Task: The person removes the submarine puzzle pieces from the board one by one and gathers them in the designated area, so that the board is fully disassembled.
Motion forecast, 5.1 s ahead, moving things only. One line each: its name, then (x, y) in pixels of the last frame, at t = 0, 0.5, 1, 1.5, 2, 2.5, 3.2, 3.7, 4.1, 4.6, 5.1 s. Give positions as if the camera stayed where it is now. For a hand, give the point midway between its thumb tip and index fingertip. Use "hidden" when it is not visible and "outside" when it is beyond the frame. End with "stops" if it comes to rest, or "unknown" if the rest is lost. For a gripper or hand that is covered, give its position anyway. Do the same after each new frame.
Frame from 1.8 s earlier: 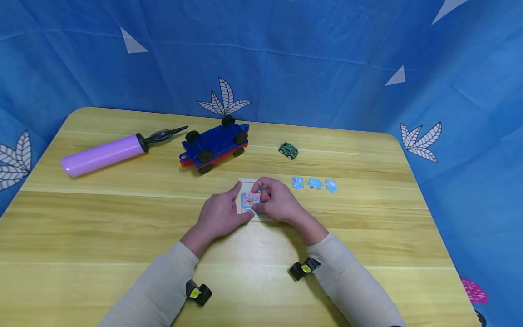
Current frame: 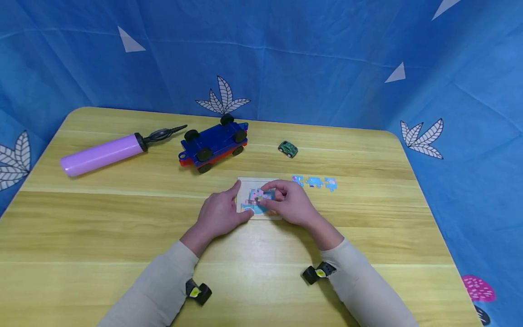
pink edge puzzle piece: (257, 197) (283, 198) (297, 199) (301, 197) stops
right hand: (262, 196) (286, 199) (300, 199) (304, 198) (304, 197) (304, 196) (296, 194) (269, 197) (262, 198) stops

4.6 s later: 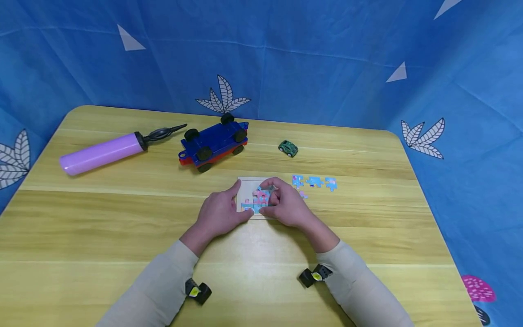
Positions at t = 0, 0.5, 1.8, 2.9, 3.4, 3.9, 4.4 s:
pink puzzle piece with tabs: (261, 197) (260, 196) (255, 198) (287, 201) (305, 203) (314, 202) (314, 199)
right hand: (262, 199) (262, 198) (259, 199) (291, 202) (309, 203) (318, 202) (318, 199)

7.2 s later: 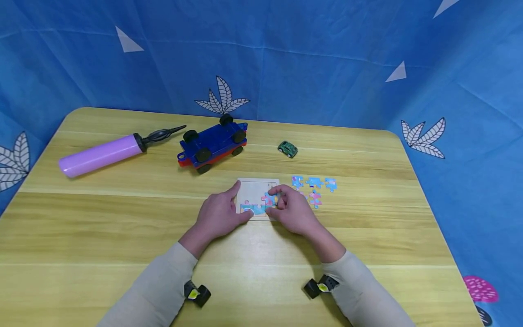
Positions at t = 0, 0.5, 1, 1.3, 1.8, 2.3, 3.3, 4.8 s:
blue and pink puzzle piece: (270, 199) (271, 198) (270, 200) (267, 202) (265, 204) (274, 209) (321, 215) (330, 200)
right hand: (269, 202) (270, 202) (271, 201) (271, 203) (272, 205) (281, 212) (325, 216) (336, 201)

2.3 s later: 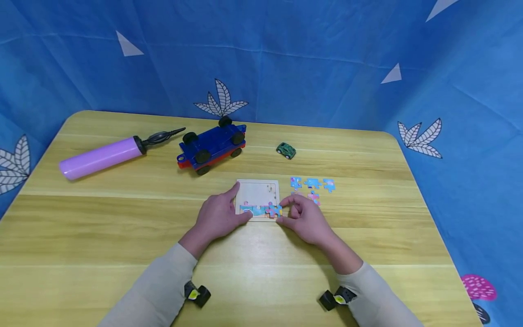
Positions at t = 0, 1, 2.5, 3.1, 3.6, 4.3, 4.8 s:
blue and pink puzzle piece: (273, 210) (319, 215) (328, 200) stops
right hand: (280, 212) (324, 216) (334, 201) (333, 201) (315, 200) (277, 197) (260, 199)

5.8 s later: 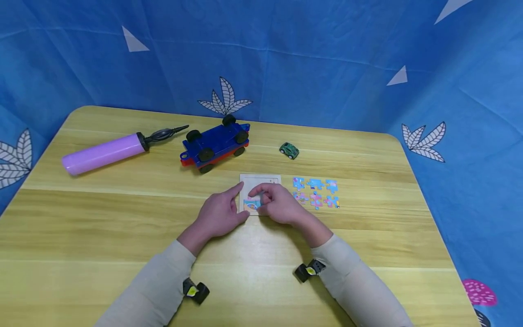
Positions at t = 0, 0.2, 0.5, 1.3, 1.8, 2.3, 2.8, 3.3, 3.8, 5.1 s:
orange and blue corner puzzle piece: (251, 204) (251, 204) (251, 204) (252, 204) (252, 204) (262, 205) (281, 210) (298, 215) (298, 218) hidden
right hand: (256, 204) (256, 204) (257, 203) (255, 206) (255, 205) (266, 205) (287, 212) (303, 216) (302, 220) (286, 211)

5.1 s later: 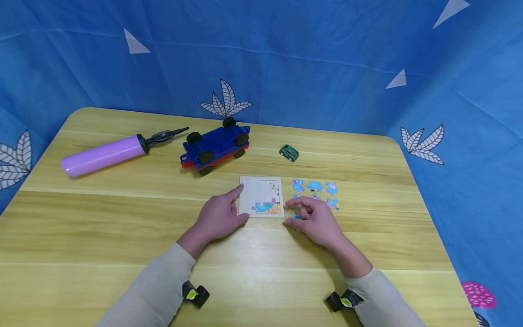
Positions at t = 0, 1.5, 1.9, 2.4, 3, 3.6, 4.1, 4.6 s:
right hand: (287, 213) (270, 208) (270, 208) (270, 208) (265, 207) (262, 205) stops

